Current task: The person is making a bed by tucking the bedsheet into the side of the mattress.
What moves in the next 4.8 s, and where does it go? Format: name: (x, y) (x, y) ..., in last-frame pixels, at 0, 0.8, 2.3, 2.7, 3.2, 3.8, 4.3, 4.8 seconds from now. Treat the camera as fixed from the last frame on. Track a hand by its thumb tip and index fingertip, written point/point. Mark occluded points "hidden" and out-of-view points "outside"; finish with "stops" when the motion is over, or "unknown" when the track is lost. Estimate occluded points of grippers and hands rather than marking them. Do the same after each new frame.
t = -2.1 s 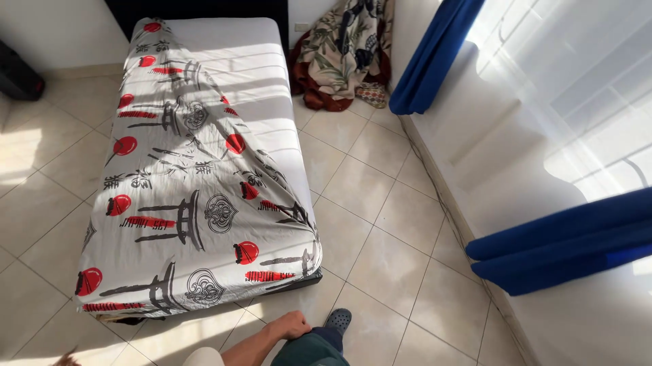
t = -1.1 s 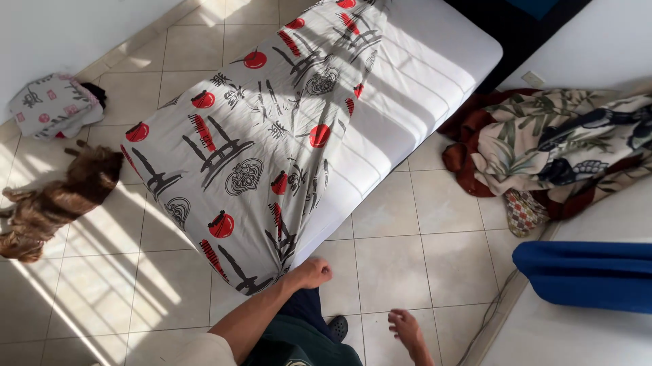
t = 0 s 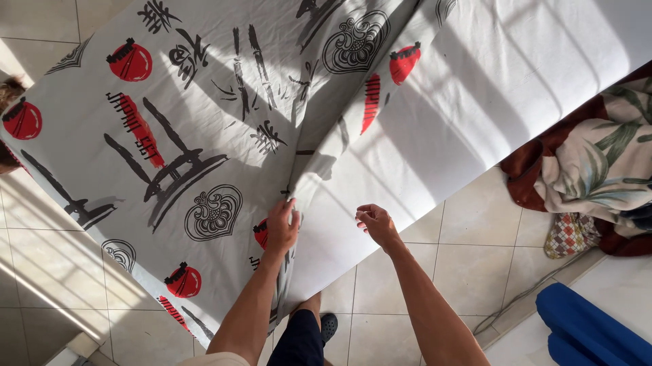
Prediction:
grey bedsheet with red and black Japanese print: (219, 127) (234, 136) (243, 123) (264, 132) (271, 132) (288, 132) (296, 136) (307, 117)
left hand: (301, 212)/(298, 201) (334, 220)/(328, 218) (358, 290)/(348, 285) (425, 282)/(407, 253) (450, 251)/(449, 243) (487, 278)/(477, 264) (567, 228)/(560, 218) (538, 212)/(542, 203)
right hand: (359, 213)/(358, 212) (353, 199)/(350, 201) (424, 208)/(406, 209) (473, 190)/(450, 185) (507, 165)/(481, 166) (594, 162)/(573, 160) (578, 182)/(558, 187) (562, 179)/(550, 182)

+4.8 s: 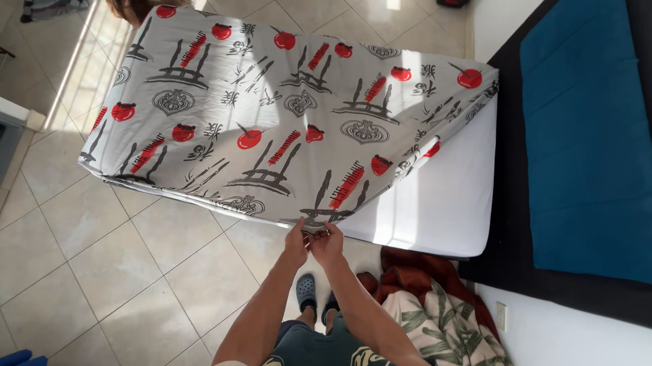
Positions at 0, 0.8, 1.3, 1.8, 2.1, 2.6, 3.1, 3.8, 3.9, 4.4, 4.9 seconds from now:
grey bedsheet with red and black Japanese print: (270, 117) (254, 118) (254, 142) (243, 137) (245, 142) (269, 141) (300, 143) (310, 139) (306, 135) (326, 134) (348, 130)
left hand: (299, 219)/(308, 224) (308, 219)/(317, 221) (326, 231)/(336, 234) (320, 234)/(333, 240) (326, 237)/(340, 237) (336, 249)/(348, 250) (369, 262)/(375, 258) (372, 254)/(378, 254) (384, 252)/(389, 250) (400, 252)/(406, 256) (432, 246)/(439, 247)
right hand: (327, 221)/(323, 221) (388, 223)/(377, 212) (389, 230)/(379, 223) (393, 233)/(376, 223) (394, 243)/(380, 233) (385, 237)/(378, 231) (404, 258)/(403, 251) (428, 232)/(419, 227) (430, 239)/(421, 235) (487, 234)/(467, 223) (496, 240)/(472, 231)

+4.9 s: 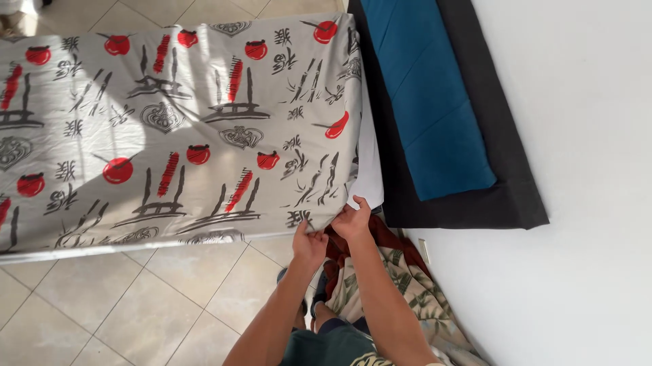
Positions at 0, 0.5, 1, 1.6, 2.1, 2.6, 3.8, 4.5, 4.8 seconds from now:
grey bedsheet with red and black Japanese print: (168, 137) (218, 152) (260, 163) (268, 170) (261, 162) (260, 171) (264, 162) (267, 170) (269, 172)
left hand: (304, 220)/(312, 219) (299, 238)/(308, 237) (307, 229)/(312, 226) (305, 227)/(310, 224) (317, 233)/(320, 232) (331, 223)/(333, 218) (327, 226)/(328, 219) (335, 230)/(333, 222) (328, 225)/(333, 216)
right hand: (357, 195)/(338, 193) (376, 195)/(365, 186) (373, 186)/(364, 182) (376, 207)/(372, 204) (377, 210)/(372, 210) (374, 212)/(375, 209) (371, 211)/(372, 210) (376, 204)/(372, 204) (372, 206)/(372, 213)

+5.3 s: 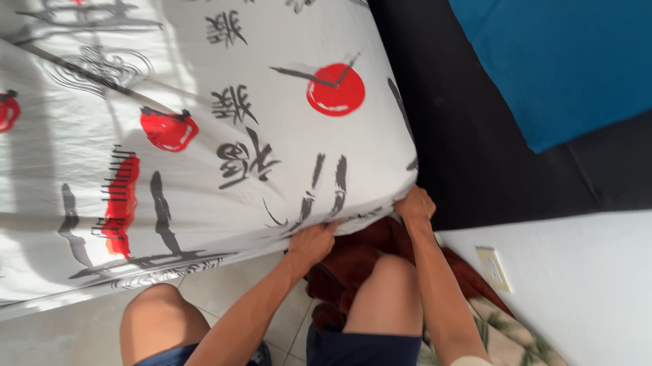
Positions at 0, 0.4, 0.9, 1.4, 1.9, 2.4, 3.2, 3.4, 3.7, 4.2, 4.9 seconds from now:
grey bedsheet with red and black Japanese print: (194, 132) (190, 127) (200, 132) (204, 137) (211, 147) (198, 137) (192, 132) (196, 129) (213, 127) (217, 126) (230, 108)
left hand: (326, 232)/(335, 216) (329, 238)/(336, 221) (336, 240)/(339, 220) (333, 245)/(336, 215) (340, 249)/(340, 221) (350, 234)/(355, 223) (306, 216)/(309, 176) (305, 217)/(309, 178) (257, 158)/(250, 146) (375, 225)/(372, 215) (420, 200)/(419, 180)
right hand: (396, 204)/(402, 205) (381, 220)/(384, 214) (368, 227)/(375, 215) (365, 234)/(366, 216) (350, 252)/(352, 218) (352, 239)/(356, 220) (374, 209)/(410, 186) (363, 213)/(401, 185) (372, 215)/(404, 191) (386, 218)/(390, 215) (373, 230)/(375, 227)

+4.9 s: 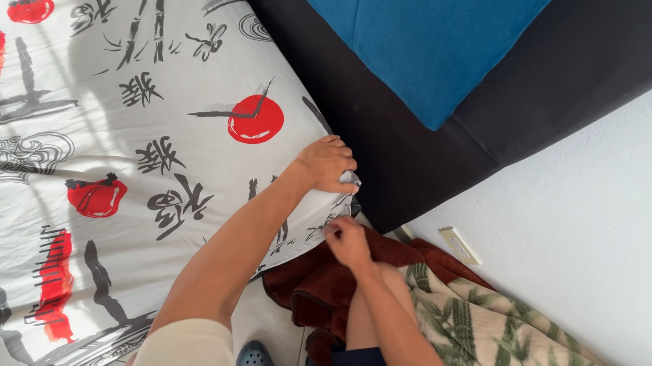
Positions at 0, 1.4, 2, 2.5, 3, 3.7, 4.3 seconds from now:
grey bedsheet with red and black Japanese print: (153, 168) (166, 151) (166, 151) (146, 157) (137, 179) (52, 230) outside
left hand: (354, 189)/(350, 170) (348, 163)/(329, 156) (349, 163)/(327, 160) (347, 168)/(325, 160) (343, 168)/(343, 146) (194, 243)/(161, 214) (76, 365)/(59, 355)
right hand: (329, 228)/(331, 224) (324, 223)/(320, 212) (329, 223)/(323, 213) (334, 211)/(325, 215) (351, 190)/(350, 186) (233, 197)/(230, 158) (221, 235)/(229, 231)

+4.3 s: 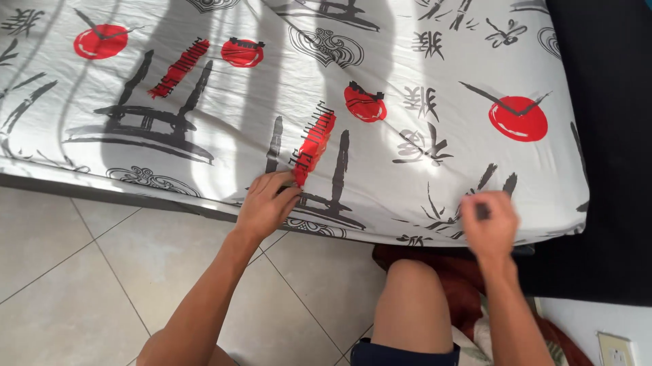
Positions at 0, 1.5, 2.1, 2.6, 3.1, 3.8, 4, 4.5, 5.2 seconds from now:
grey bedsheet with red and black Japanese print: (290, 112) (300, 143) (315, 149) (309, 148) (313, 147) (320, 142) (317, 144) (324, 144) (301, 143)
left hand: (300, 204)/(303, 189) (285, 236)/(292, 228) (300, 235)/(296, 219) (310, 242)/(315, 218) (302, 231)/(312, 215) (308, 237)/(315, 211) (301, 242)/(312, 211) (303, 240)/(310, 212) (291, 244)/(308, 225)
right hand: (462, 198)/(470, 200) (337, 245)/(337, 239) (332, 257)/(339, 224) (331, 257)/(339, 222) (365, 263)/(378, 229) (399, 259)/(419, 223) (402, 259)/(416, 225) (438, 261)/(449, 230) (321, 264)/(319, 241)

